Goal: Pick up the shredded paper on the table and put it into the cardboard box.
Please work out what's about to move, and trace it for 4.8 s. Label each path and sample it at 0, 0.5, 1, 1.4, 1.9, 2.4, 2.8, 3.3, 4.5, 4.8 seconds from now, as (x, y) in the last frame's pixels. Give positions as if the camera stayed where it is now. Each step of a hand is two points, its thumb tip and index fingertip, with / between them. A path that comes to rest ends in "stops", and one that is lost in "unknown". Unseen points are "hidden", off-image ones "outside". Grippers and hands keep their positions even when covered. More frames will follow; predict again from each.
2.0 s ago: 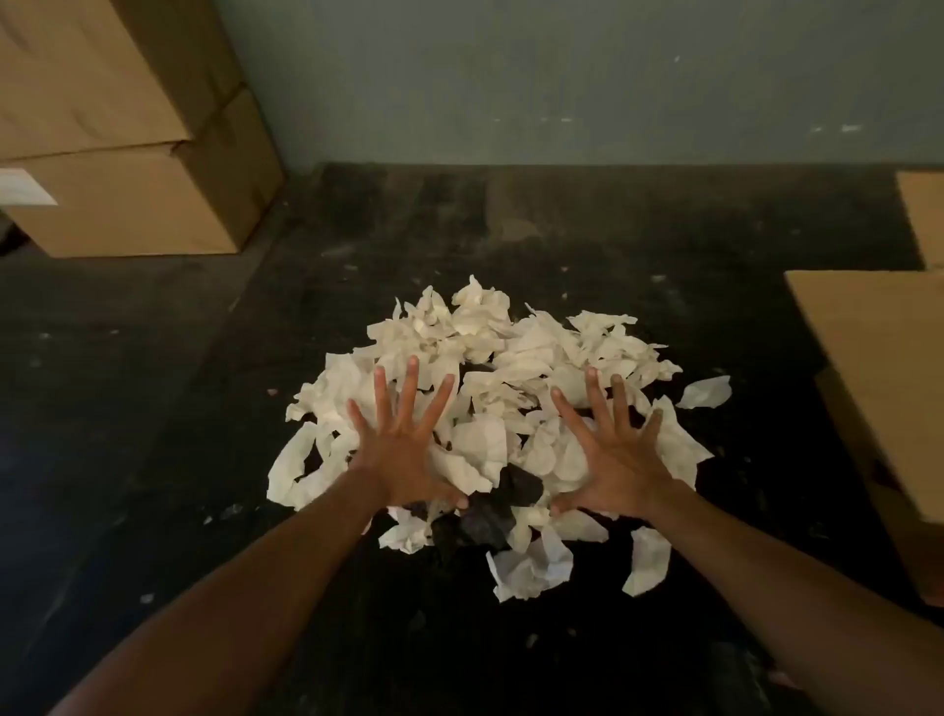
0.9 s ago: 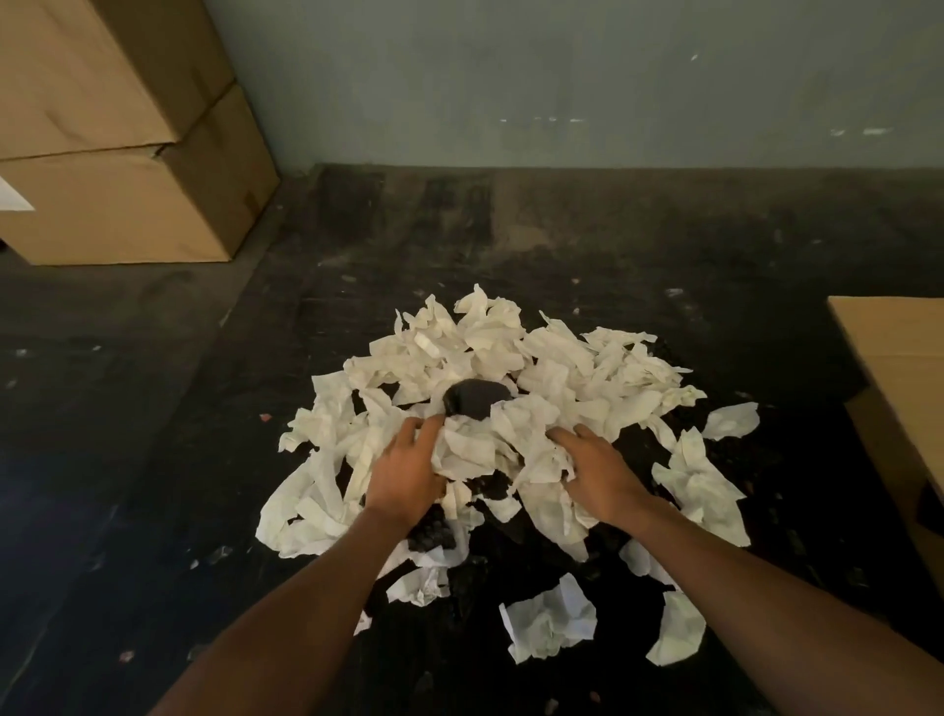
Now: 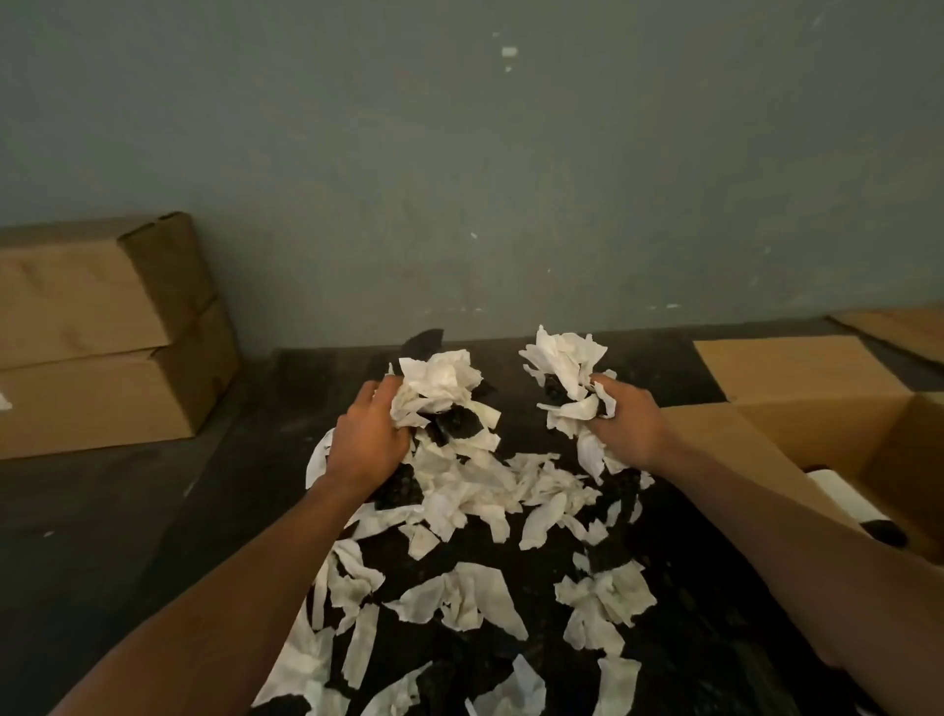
bunch of white and black shredded paper: (457, 390) (652, 320) (914, 326) (915, 420) (881, 485) (875, 510) (884, 508) (896, 506) (887, 509) (897, 509)
left hand: (411, 422)/(402, 382) (583, 346)/(583, 305) (821, 351)/(817, 313) (859, 435)/(837, 409) (891, 540)/(775, 488) (865, 547)/(789, 492) (888, 563)/(796, 493) (883, 521)/(813, 493) (914, 563)/(788, 511) (920, 562)/(800, 527)
right hand: (582, 418)/(576, 386) (760, 321)/(756, 306) outside (937, 445)/(914, 427) (922, 516)/(860, 452) (886, 516)/(832, 481) (939, 558)/(869, 508) outside/(929, 542) outside/(935, 561) outside/(928, 537)

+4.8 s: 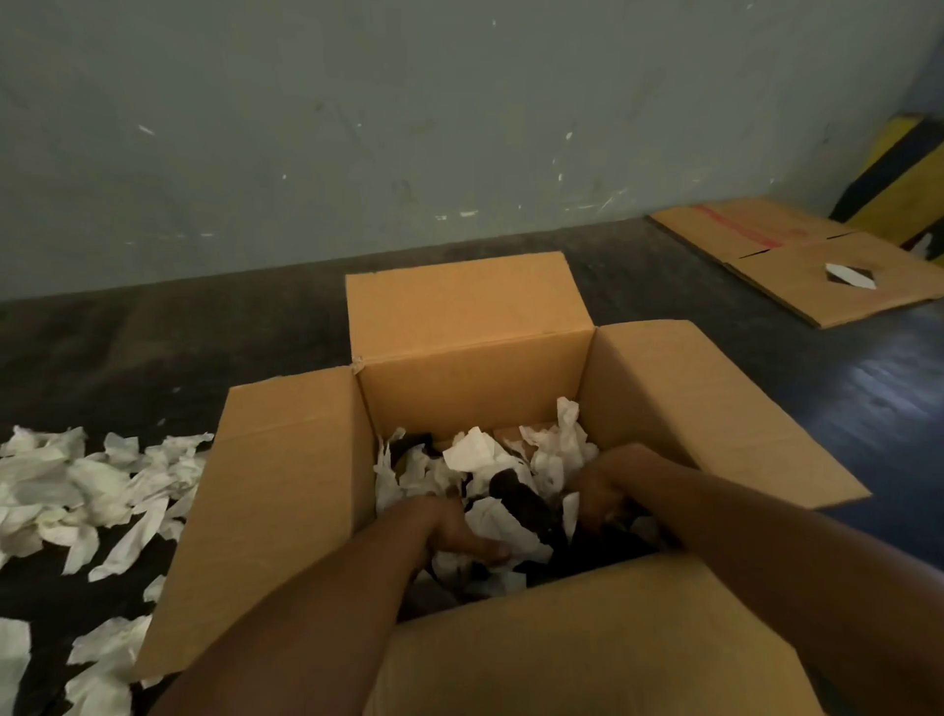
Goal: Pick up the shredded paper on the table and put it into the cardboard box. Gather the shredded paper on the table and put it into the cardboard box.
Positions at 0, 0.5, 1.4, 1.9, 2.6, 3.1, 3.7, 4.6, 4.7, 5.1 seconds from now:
bunch of white and black shredded paper: (499, 495) (498, 498) (368, 568) stops
bunch of white shredded paper: (62, 484) (62, 484) (62, 484) (62, 484) (62, 484) (62, 484) outside outside stops
left hand: (516, 555)/(459, 500) (475, 580)/(455, 558) (49, 457)/(45, 415) outside outside outside outside outside outside outside
right hand: (587, 532)/(577, 502) (590, 541)/(578, 536) (172, 412)/(196, 369) outside/(30, 647) outside/(11, 601) (151, 485)/(204, 456) outside/(26, 522) outside outside outside

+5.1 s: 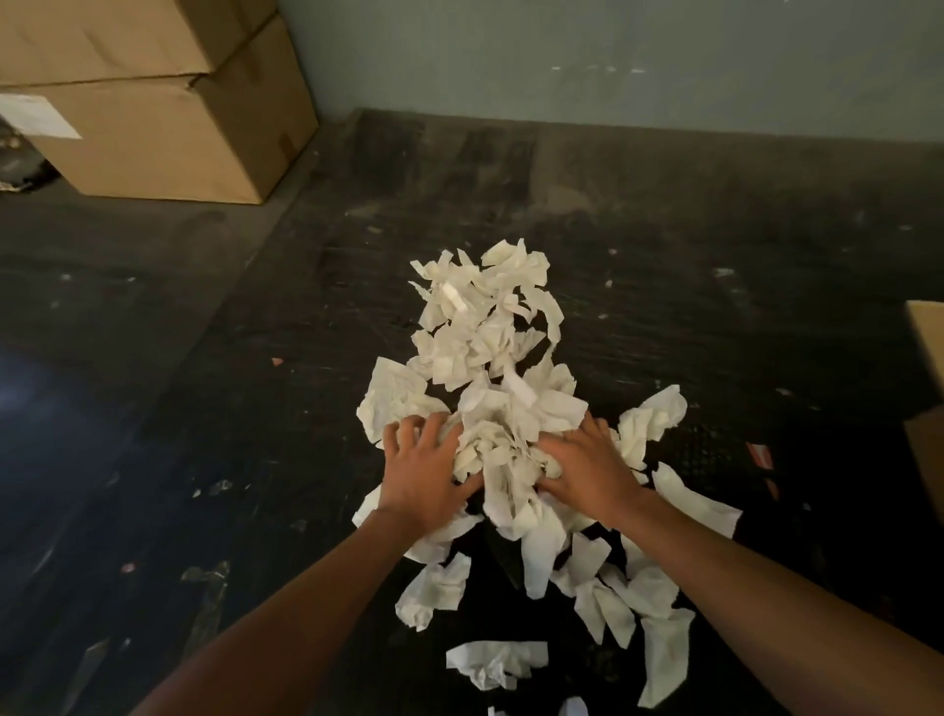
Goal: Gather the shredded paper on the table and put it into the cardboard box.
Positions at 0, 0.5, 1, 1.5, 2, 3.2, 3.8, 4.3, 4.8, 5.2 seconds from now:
bunch of white shredded paper: (501, 443) (491, 399) (519, 318) (803, 259) outside outside outside outside outside outside
left hand: (486, 473)/(459, 423) (455, 420)/(438, 378) (439, 344)/(420, 303) (694, 308)/(652, 236) outside outside outside outside outside outside
right hand: (528, 488)/(530, 453) (540, 421)/(533, 392) (613, 325)/(612, 279) outside outside outside outside outside outside outside

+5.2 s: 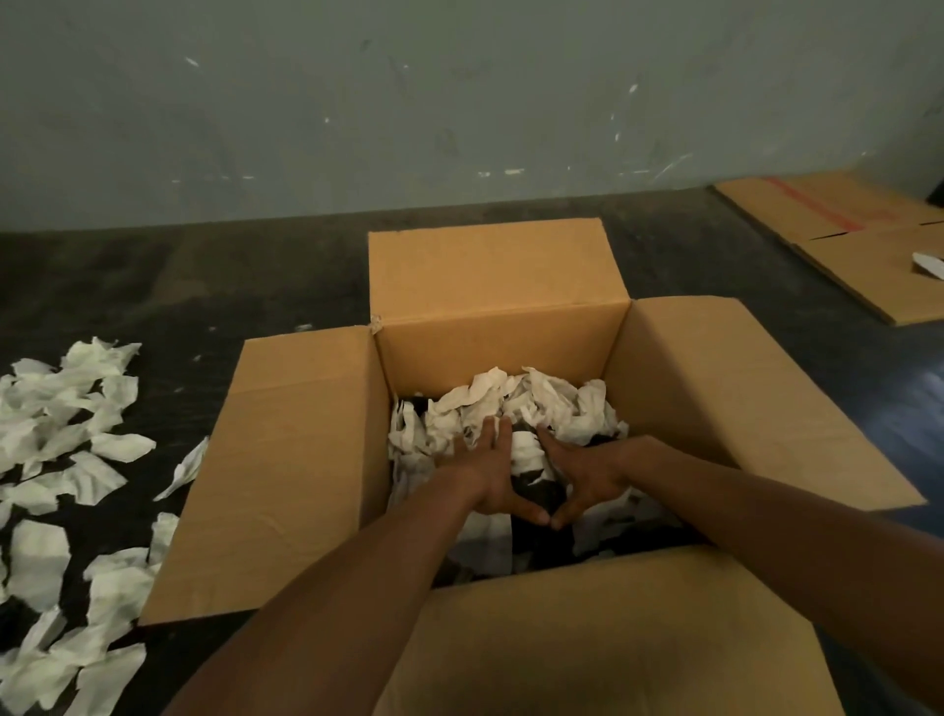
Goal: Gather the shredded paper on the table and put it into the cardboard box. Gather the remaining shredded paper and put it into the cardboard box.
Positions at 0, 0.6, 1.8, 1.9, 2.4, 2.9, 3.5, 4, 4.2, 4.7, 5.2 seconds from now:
bunch of white shredded paper: (519, 450) (518, 447) (441, 486) stops
bunch of white shredded paper: (62, 410) (62, 410) (62, 410) (62, 410) (62, 410) (82, 449) (97, 436) (155, 473) (161, 478) (105, 568) (116, 568)
loose white paper scraps: hidden hidden (130, 624) (130, 624) (130, 624) (34, 549) outside outside stops
left hand: (540, 524)/(504, 416) (505, 552)/(512, 438) outside outside outside outside outside outside (24, 393)/(28, 367) outside outside
right hand: (545, 528)/(538, 414) (606, 505)/(583, 475) outside outside outside/(22, 655) outside/(3, 513) (43, 465)/(79, 435) (35, 372)/(65, 350) (48, 367)/(68, 352) outside/(17, 466) outside/(4, 372)

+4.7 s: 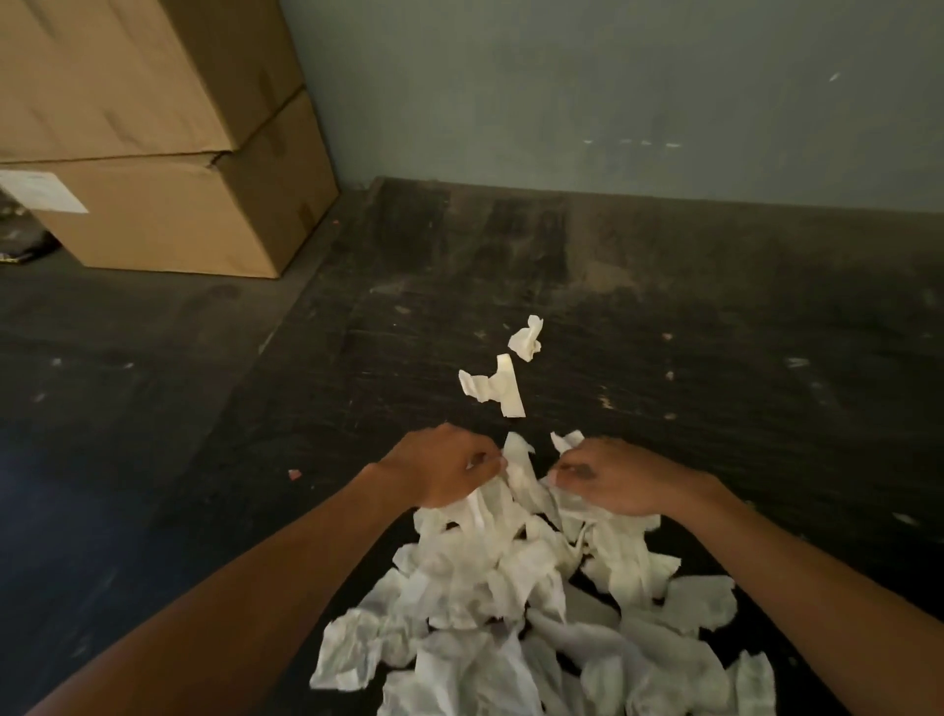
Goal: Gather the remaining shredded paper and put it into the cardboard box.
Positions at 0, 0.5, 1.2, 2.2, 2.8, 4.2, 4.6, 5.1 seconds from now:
bunch of white shredded paper: (516, 583) (545, 604) (562, 680) (559, 667) (556, 646) hidden hidden hidden
left hand: (501, 458)/(503, 452) (487, 615)/(461, 504) (444, 638)/(446, 530) outside/(543, 642) (511, 677)/(521, 590) outside unknown
right hand: (546, 470)/(550, 483) (464, 373)/(472, 345) (525, 588)/(504, 567) outside/(569, 620) (591, 661)/(583, 586) unknown

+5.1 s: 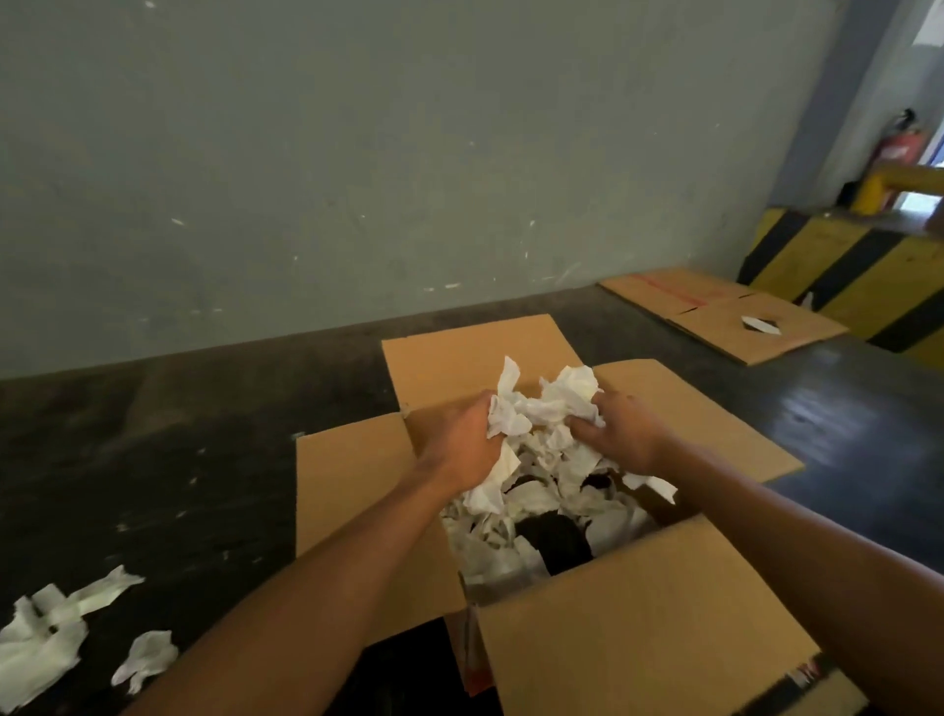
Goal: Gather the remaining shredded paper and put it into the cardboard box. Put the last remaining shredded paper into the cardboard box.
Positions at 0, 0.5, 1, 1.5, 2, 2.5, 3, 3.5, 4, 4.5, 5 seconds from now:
bunch of white shredded paper: (538, 416) (547, 469) (530, 485) (546, 485) (537, 499) (540, 499) (532, 503) (532, 498) (532, 498) (532, 498) hidden
left hand: (497, 421)/(499, 414) (532, 515)/(480, 434) (544, 548)/(489, 472) (532, 536)/(496, 436) (555, 557)/(513, 463) (520, 556)/(465, 466) (508, 572)/(464, 509) (495, 477)/(493, 448) (303, 592)/(279, 523) outside outside
right hand: (568, 417)/(583, 425) (539, 439)/(528, 408) (525, 525)/(499, 466) (588, 507)/(530, 440) (582, 539)/(533, 473) (511, 496)/(482, 449) (488, 503)/(469, 478) (501, 433)/(491, 437) (361, 506)/(358, 455) outside outside

